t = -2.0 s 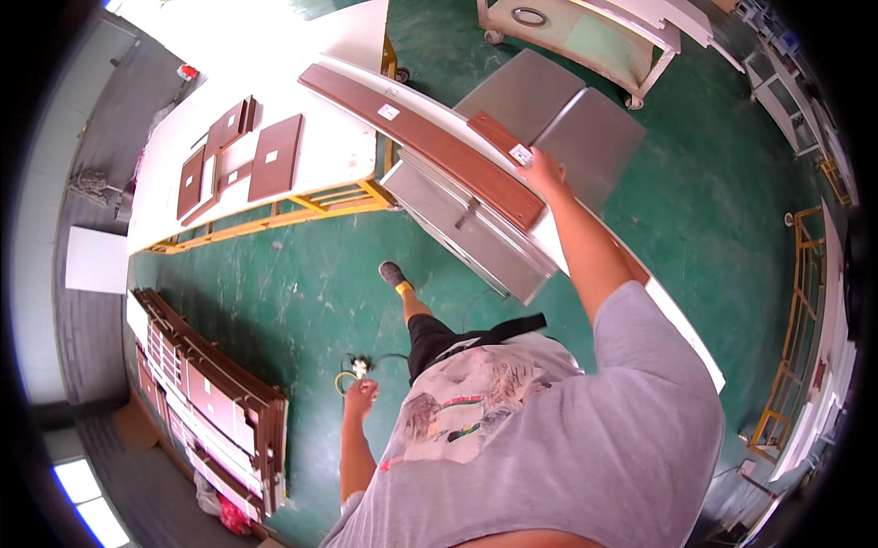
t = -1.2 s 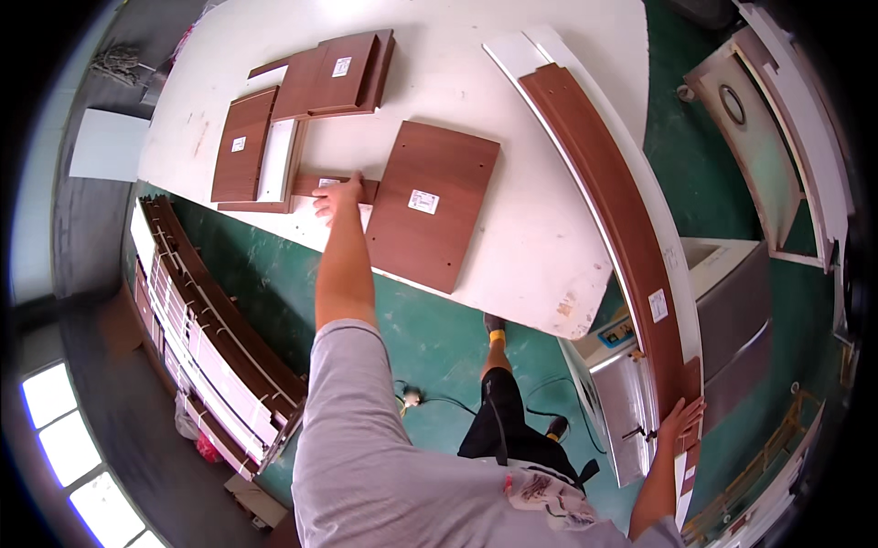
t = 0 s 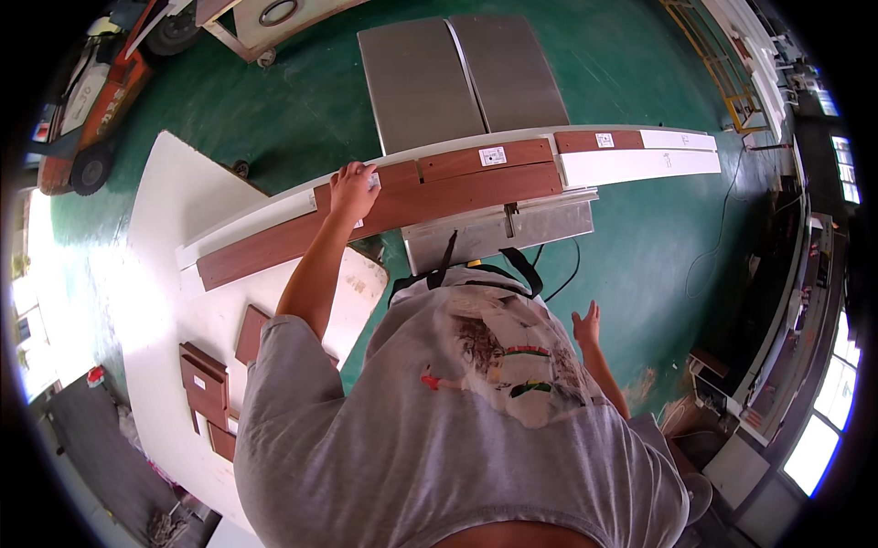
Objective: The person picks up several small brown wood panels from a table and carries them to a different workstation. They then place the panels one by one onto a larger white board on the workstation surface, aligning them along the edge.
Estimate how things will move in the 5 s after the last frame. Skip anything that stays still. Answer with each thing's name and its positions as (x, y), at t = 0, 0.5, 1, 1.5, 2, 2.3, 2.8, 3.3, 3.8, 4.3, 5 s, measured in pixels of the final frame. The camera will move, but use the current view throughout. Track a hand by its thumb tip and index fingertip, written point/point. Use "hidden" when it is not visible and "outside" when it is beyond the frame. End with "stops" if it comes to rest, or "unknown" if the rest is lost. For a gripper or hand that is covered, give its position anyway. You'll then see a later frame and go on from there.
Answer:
medium-length brown panel: (486, 159) (486, 159) (486, 159) (486, 159) (486, 159) (486, 159) (486, 159) (486, 159) (486, 159) (486, 159) (356, 174)
short brown panel: (368, 182) (352, 183) (352, 183) (352, 183) (352, 183) (352, 183) (352, 183) (350, 181) (259, 214) (231, 223) (223, 220)
narrow brown panel: (599, 141) (599, 141) (605, 138) (597, 138) (590, 139) (581, 143) (569, 139) (580, 144) stops
left hand: (381, 188)/(377, 165) (446, 173)/(444, 144) (439, 223)/(442, 166) (434, 224)/(435, 165) (435, 225)/(437, 166) (432, 228)/(432, 170) (437, 225)/(435, 168) (406, 205)/(378, 180) (311, 217)/(283, 205) (283, 219)/(253, 215) (363, 206)/(344, 181)
right hand: (576, 313)/(597, 298) (541, 321)/(558, 306) (582, 156)/(593, 136) (553, 172)/(559, 146) (603, 142)/(622, 131) (614, 139)/(635, 136) (601, 138)/(621, 134) (563, 174)/(572, 148) (552, 181)/(559, 153) (525, 185)/(527, 153) (540, 161)/(555, 138)

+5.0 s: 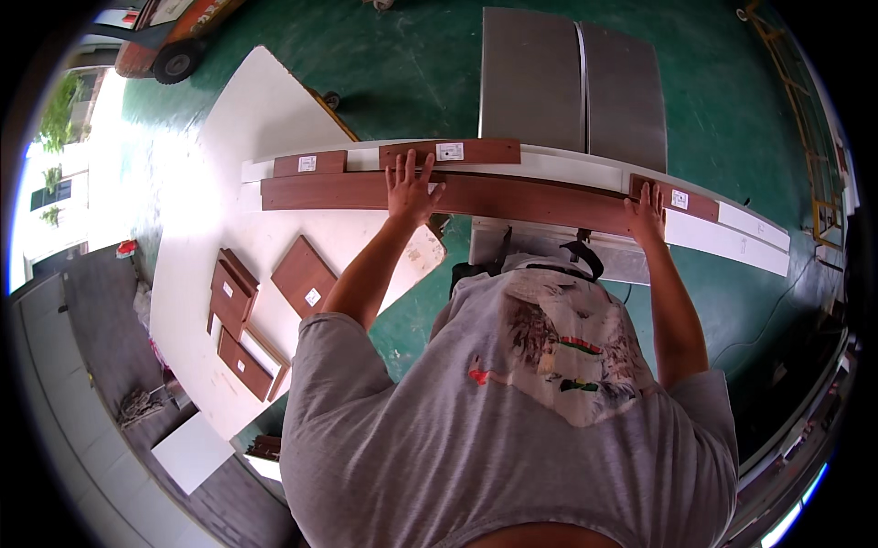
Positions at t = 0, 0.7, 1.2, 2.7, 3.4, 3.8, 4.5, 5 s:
medium-length brown panel: (450, 152) (393, 156) (394, 157) hidden hidden hidden hidden hidden
left hand: (448, 184)/(436, 155) (366, 170)/(337, 152) (454, 170)/(437, 136) (775, 318)/(775, 311) (772, 214)/(771, 215) (800, 187)/(796, 181) unknown
right hand: (630, 200)/(652, 182) (621, 202)/(642, 182) (628, 220)/(652, 201) (716, 374)/(709, 372) (797, 318)/(795, 318) (810, 276)/(808, 275) (834, 211)/(832, 213) (838, 170)/(841, 174)

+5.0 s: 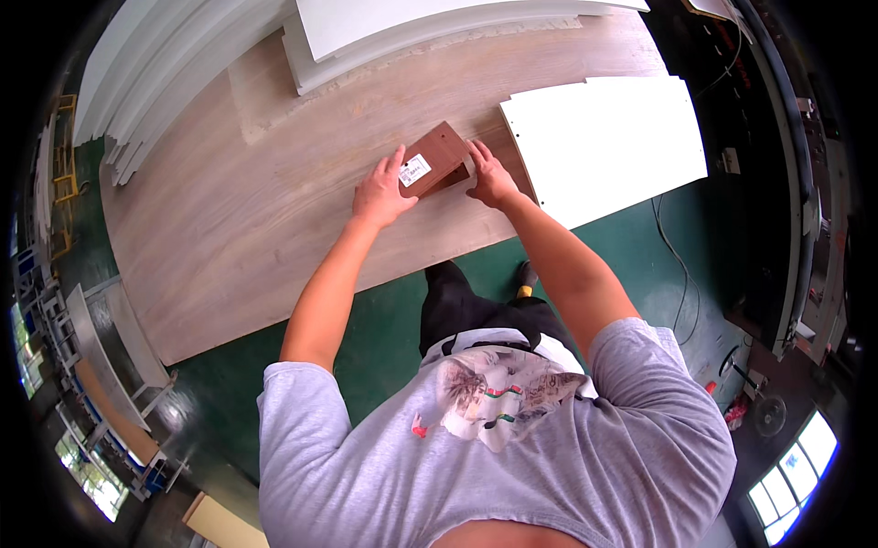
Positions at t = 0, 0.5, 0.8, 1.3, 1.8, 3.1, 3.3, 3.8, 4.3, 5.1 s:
brown panel with red label: hidden hidden (424, 211) (478, 238) (609, 314) (539, 537) (543, 545) (553, 540) (557, 544) (549, 546)
wide brown panel with white label: (427, 160) (352, 146) (361, 144) (334, 139) (617, 314) outside outside outside outside outside
small brown panel: hidden (378, 142) (387, 146) (360, 144) (360, 144) hidden hidden hidden hidden hidden
left hand: (416, 199)/(394, 147) (363, 184)/(338, 143) (367, 179)/(346, 138) (354, 155)/(330, 142) (598, 322)/(599, 314) (536, 541)/(542, 542) (538, 547)/outside (550, 544)/(556, 539) (553, 545)/(559, 545) (546, 547)/(551, 546)
right hand: (472, 194)/(470, 144) (460, 188)/(458, 157) (480, 212)/(474, 182) (513, 276)/(525, 255) (558, 361)/(590, 351) (539, 537)/(532, 535) (541, 545)/(537, 543) (534, 547)/(534, 543) outside/(532, 545) (547, 547)/(544, 543)

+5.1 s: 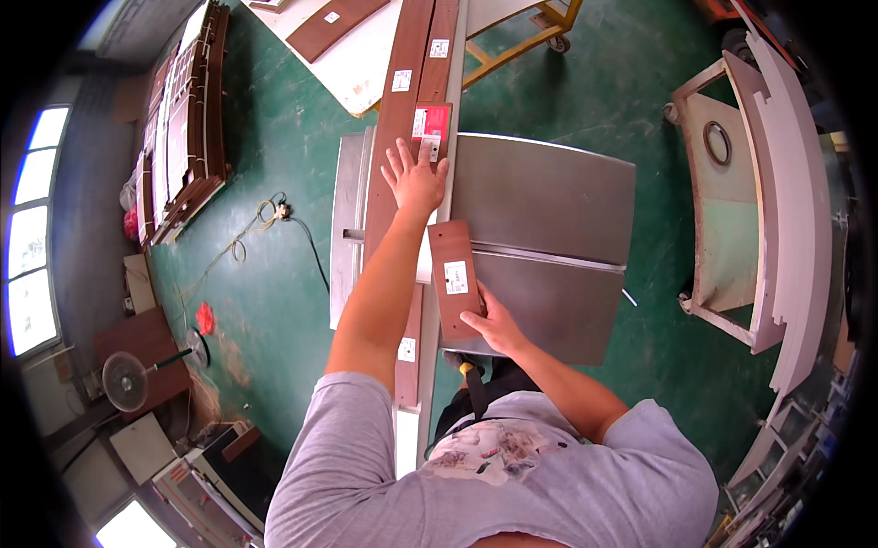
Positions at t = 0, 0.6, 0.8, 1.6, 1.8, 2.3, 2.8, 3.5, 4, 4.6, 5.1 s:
wide brown panel with white label: (456, 279) (428, 247) stops
left hand: (443, 162)/(419, 142) (419, 356)/(391, 326) (420, 361)/(390, 332) (406, 256)/(367, 230) (417, 243)/(385, 215) (420, 249)/(393, 219) (419, 255)/(393, 223) (420, 257)/(396, 221) (418, 245)/(393, 213) (387, 397)/(386, 390) (388, 399)/(387, 389)
right hand: (467, 314)/(472, 279) (438, 270)/(459, 240) (439, 262)/(460, 233) (434, 169)/(460, 138) (443, 133)/(471, 104) (439, 102)/(459, 75) (441, 47)/(466, 27) (453, 5)/outside (445, 132)/(472, 116) (427, 342)/(444, 342) (426, 349)/(442, 338)

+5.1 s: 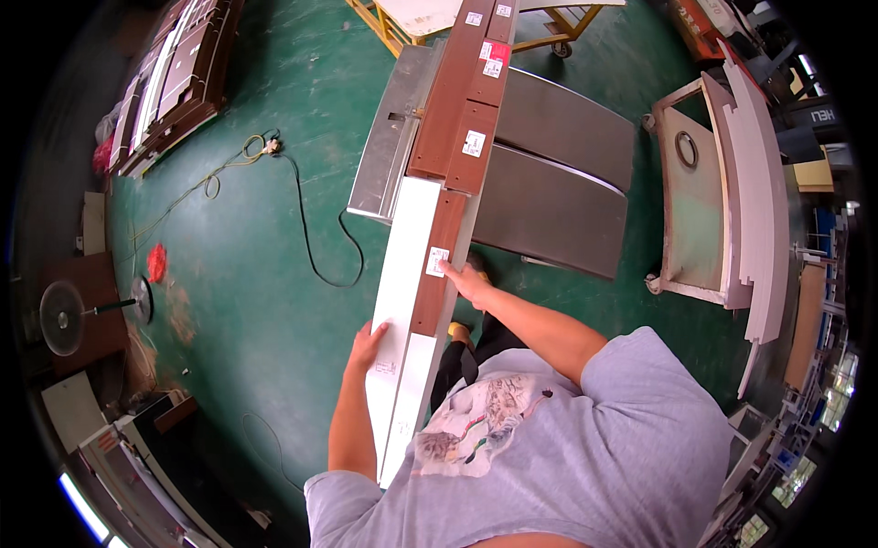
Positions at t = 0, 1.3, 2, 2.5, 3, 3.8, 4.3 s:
white plastic strap: (569, 166) (569, 166) outside (530, 8) outside (635, 25) outside
left hand: (390, 323)/(382, 321) (392, 303)/(362, 285) (516, 66)/(539, 51) (208, 103)/(205, 108) (338, 96)/(338, 93) (396, 190)/(354, 177) (409, 265)/(393, 261)
right hand: (443, 263)/(450, 264) (589, 206)/(600, 210) (527, 76)/(521, 65) (659, 23)/(653, 10) outside outside outside

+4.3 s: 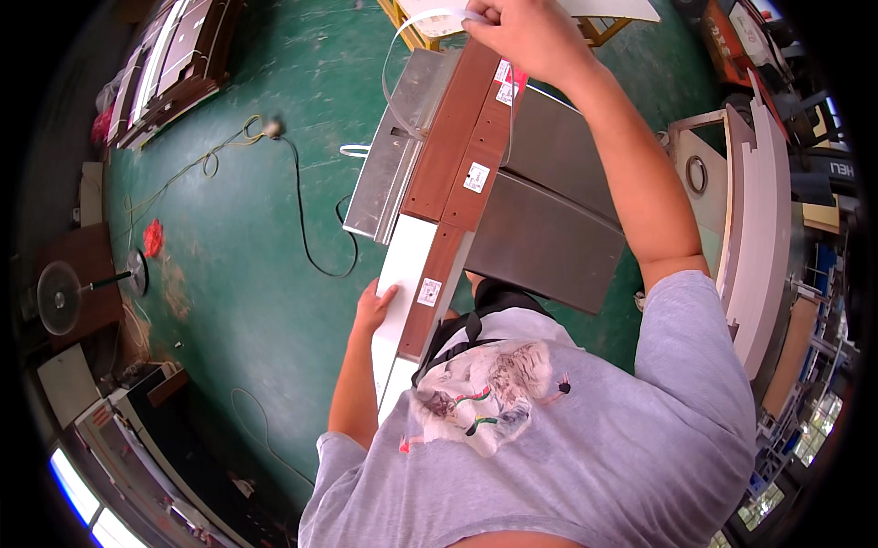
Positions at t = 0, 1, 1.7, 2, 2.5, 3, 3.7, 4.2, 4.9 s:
narrow brown panel: (429, 292) (429, 292) (429, 292) (429, 292) (429, 292) (429, 292) (429, 292) (440, 281) (447, 249)
brown panel with red label: (502, 96) (502, 96) (502, 96) (502, 96) (502, 96) (502, 96) (502, 96) (507, 79) (520, 61)
wide brown panel with white label: (475, 178) (475, 178) (475, 178) (475, 178) (475, 178) (475, 178) (475, 178) (482, 157) (492, 135)
long brown plank: (469, 82) (469, 82) (469, 82) (469, 82) (469, 82) (469, 82) (469, 82) (474, 70) (482, 57)
stack of long white boards: (409, 247) (409, 247) (409, 247) (409, 247) (409, 247) (409, 247) (409, 247) (420, 230) (426, 205)
white plastic strap: (428, 16) (465, 141) (466, 140) (466, 140) (466, 140) (466, 140) (466, 140) (472, 124) (483, 99)
left hand: (401, 286)/(386, 277) (401, 286)/(387, 277) (404, 300)/(387, 286) (400, 312)/(377, 293) (388, 317)/(367, 296) (372, 353)/(366, 348) (381, 343)/(375, 339) (379, 358)/(372, 354) (384, 323)/(362, 310)
right hand: (477, 19)/(489, 20) (501, 152)/(513, 155) (437, 141)/(458, 106) (467, 227)/(466, 203) (446, 285)/(450, 241) (445, 269)/(478, 241) (456, 257)/(481, 238) (439, 311)/(436, 294) (446, 263)/(464, 291)

